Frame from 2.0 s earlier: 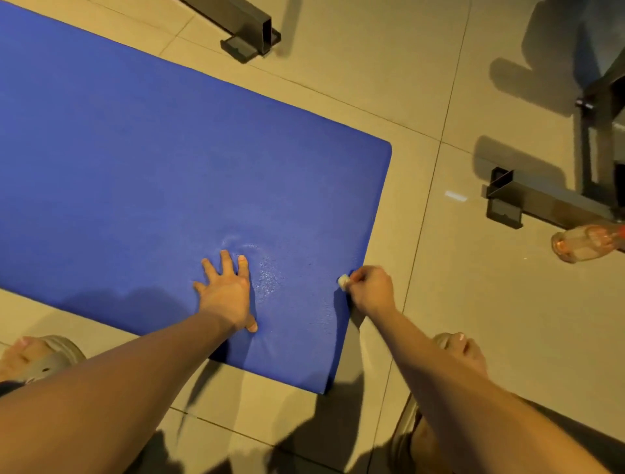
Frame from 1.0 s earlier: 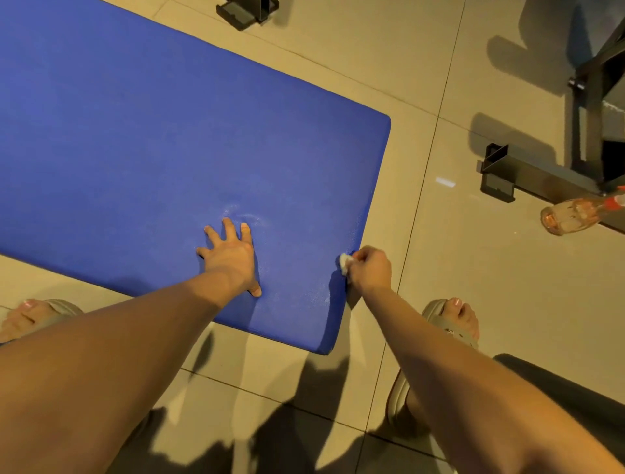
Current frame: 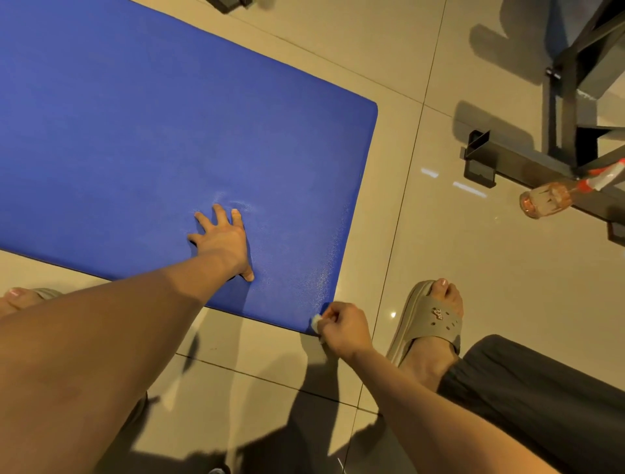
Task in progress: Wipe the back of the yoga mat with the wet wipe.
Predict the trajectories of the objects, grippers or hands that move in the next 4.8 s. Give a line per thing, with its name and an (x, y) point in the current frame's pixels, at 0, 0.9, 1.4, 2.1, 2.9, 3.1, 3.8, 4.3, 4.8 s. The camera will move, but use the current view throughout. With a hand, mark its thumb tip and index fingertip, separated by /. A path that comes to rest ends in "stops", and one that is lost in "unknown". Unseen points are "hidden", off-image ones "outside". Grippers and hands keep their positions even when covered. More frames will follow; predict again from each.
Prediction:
crumpled white wet wipe: (317, 324) (278, 312) (259, 317) (249, 317) (202, 313) (226, 301) (211, 295) (308, 309) (277, 289)
left hand: (254, 281)/(233, 210) (254, 282)/(233, 211) (253, 281)/(232, 211) (233, 266)/(226, 251) (189, 311)/(187, 312) (224, 304)/(229, 309) (206, 291)/(202, 293) (298, 311)/(303, 308) (279, 290)/(275, 282)
right hand: (315, 317)/(321, 323) (275, 305)/(278, 316) (261, 317)/(266, 314) (260, 311)/(266, 320) (317, 290)/(311, 241) (316, 286)/(311, 239) (315, 282)/(310, 240) (326, 276)/(311, 235) (326, 273)/(311, 235)

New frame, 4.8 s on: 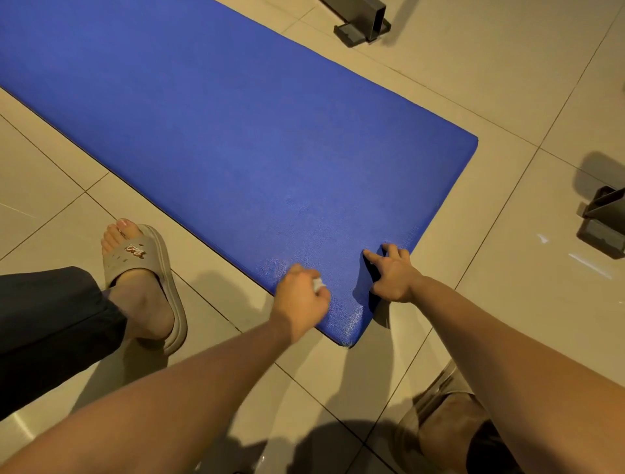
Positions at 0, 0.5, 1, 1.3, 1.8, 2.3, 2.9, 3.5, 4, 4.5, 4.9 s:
crumpled white wet wipe: (318, 285) (308, 273) (365, 305) (318, 266) (371, 291) (300, 234) (319, 229) (384, 271) (332, 225) (335, 221) (377, 236)
left hand: (320, 286)/(319, 279) (306, 269)/(302, 267) (357, 304)/(364, 298) (310, 264)/(313, 261) (365, 291)/(369, 288) (295, 236)/(295, 233) (311, 230)/(313, 229) (377, 269)/(382, 269) (329, 228)/(329, 223) (329, 225)/(332, 224) (371, 244)/(375, 239)
right hand: (371, 287)/(368, 246) (375, 284)/(368, 247) (396, 255)/(396, 226) (389, 266)/(394, 224) (393, 264)/(395, 220) (392, 263)/(393, 220) (397, 257)/(393, 221) (404, 250)/(395, 221) (394, 236)/(422, 207) (401, 221)/(418, 208) (408, 223)/(419, 215)

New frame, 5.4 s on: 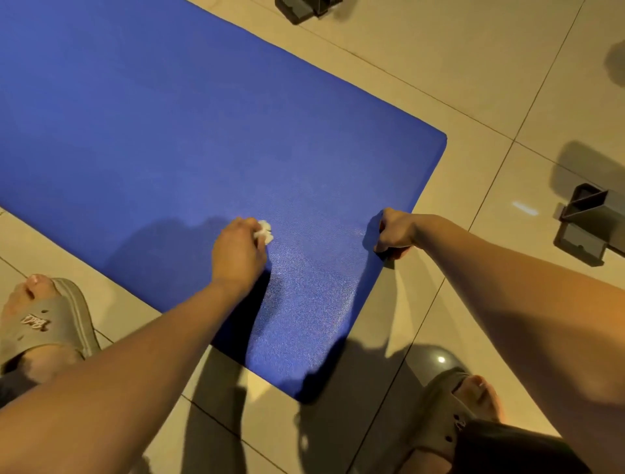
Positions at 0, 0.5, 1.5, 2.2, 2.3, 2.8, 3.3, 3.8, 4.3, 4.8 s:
crumpled white wet wipe: (264, 233) (368, 277) (291, 229) (359, 245) (322, 225) (390, 261) (331, 203) (322, 194) (401, 240) (339, 193)
left hand: (259, 237)/(260, 242) (356, 282)/(361, 279) (281, 233)/(284, 238) (343, 252)/(352, 254) (308, 228)/(311, 233) (374, 267)/(383, 265) (320, 210)/(325, 218) (312, 196)/(314, 201) (392, 239)/(389, 243) (334, 200)/(337, 205)
right hand: (376, 251)/(383, 233) (383, 246)/(386, 238) (379, 219)/(397, 211) (387, 219)/(394, 215) (386, 219)/(396, 212) (386, 220)/(400, 211) (385, 219)/(392, 213) (402, 209)/(400, 213) (379, 178)/(391, 210) (380, 179)/(395, 207)

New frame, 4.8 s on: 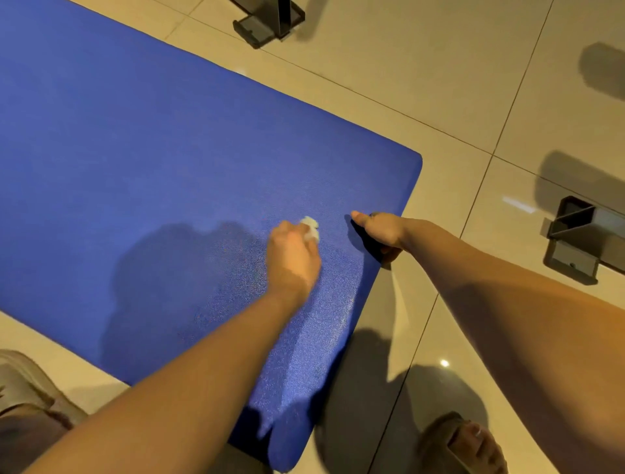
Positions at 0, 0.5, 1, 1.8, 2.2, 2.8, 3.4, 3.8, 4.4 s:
crumpled white wet wipe: (310, 229) (218, 199) (272, 215) (281, 241) (178, 197) (209, 217) (254, 256) (174, 222) (167, 228)
left hand: (305, 238)/(309, 241) (206, 210)/(208, 216) (263, 217)/(267, 216) (274, 239)/(278, 242) (171, 199)/(176, 201) (197, 217)/(206, 216) (240, 256)/(248, 252) (164, 228)/(175, 227) (154, 233)/(164, 232)
right hand: (353, 209)/(372, 239) (349, 219)/(364, 240) (331, 241)/(362, 228) (265, 299)/(321, 264) (262, 298)/(320, 263) (263, 299)/(321, 264) (264, 299)/(320, 264) (261, 298)/(319, 265) (266, 300)/(323, 258)

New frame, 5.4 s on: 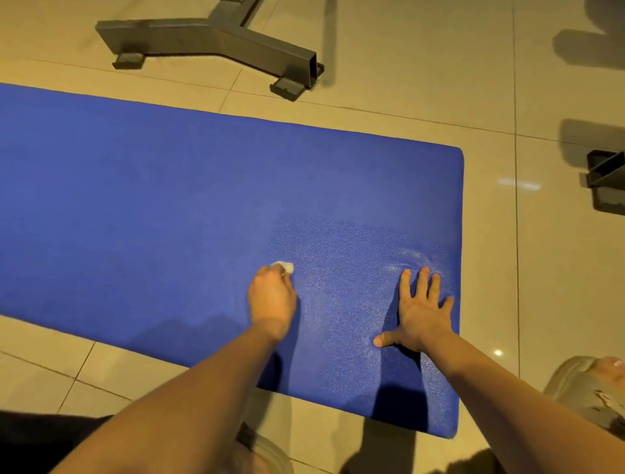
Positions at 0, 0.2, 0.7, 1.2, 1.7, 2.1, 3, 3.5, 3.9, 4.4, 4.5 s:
crumpled white wet wipe: (284, 267) (345, 289) (279, 278) (289, 292) (312, 329) (284, 318) (251, 289) (335, 325) (252, 299) (271, 330) (234, 313)
left hand: (281, 274)/(286, 272) (337, 295)/(343, 294) (270, 288)/(279, 283) (277, 299)/(282, 294) (310, 351)/(315, 330) (273, 325)/(275, 318) (244, 290)/(242, 292) (317, 328)/(325, 319) (234, 306)/(236, 306) (257, 330)/(263, 326) (224, 309)/(226, 312)
right hand: (370, 343)/(409, 270) (370, 343)/(409, 270) (369, 343)/(409, 269) (370, 340)/(408, 269) (363, 367)/(363, 316) (365, 377)/(363, 320) (341, 369)/(368, 323) (342, 379)/(367, 323) (339, 375)/(368, 323) (338, 377)/(368, 324) (333, 376)/(367, 323)

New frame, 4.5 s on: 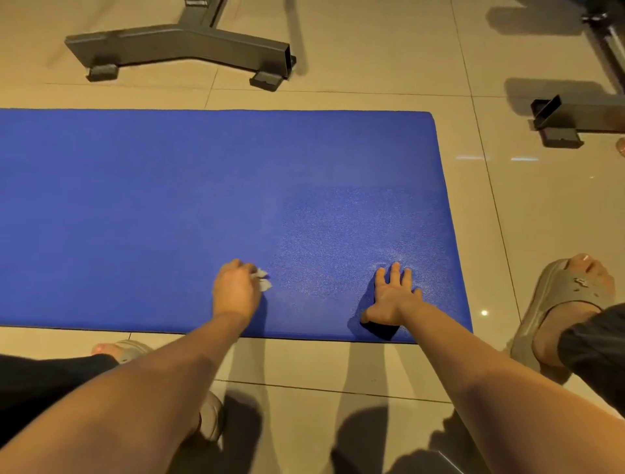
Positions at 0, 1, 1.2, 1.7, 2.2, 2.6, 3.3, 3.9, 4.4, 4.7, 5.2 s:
crumpled white wet wipe: (262, 281) (285, 282) (353, 294) (281, 284) (312, 301) (303, 305) (274, 310) (307, 326) (363, 328) (301, 333) (364, 327)
left hand: (252, 278)/(253, 281) (284, 287)/(279, 286) (347, 300)/(351, 292) (281, 289)/(274, 292) (312, 305)/(306, 304) (300, 304)/(296, 298) (273, 312)/(269, 317) (302, 324)/(282, 326) (245, 332)/(227, 303) (245, 327)/(225, 300) (244, 326)/(225, 295)
right hand: (362, 315)/(381, 268) (362, 315)/(381, 267) (370, 313)/(382, 267) (367, 303)/(383, 267) (369, 306)/(383, 267) (369, 307)/(382, 267) (363, 309)/(380, 271) (309, 329)/(310, 321) (368, 331)/(367, 332) (305, 344)/(302, 338) (355, 334)/(368, 335)

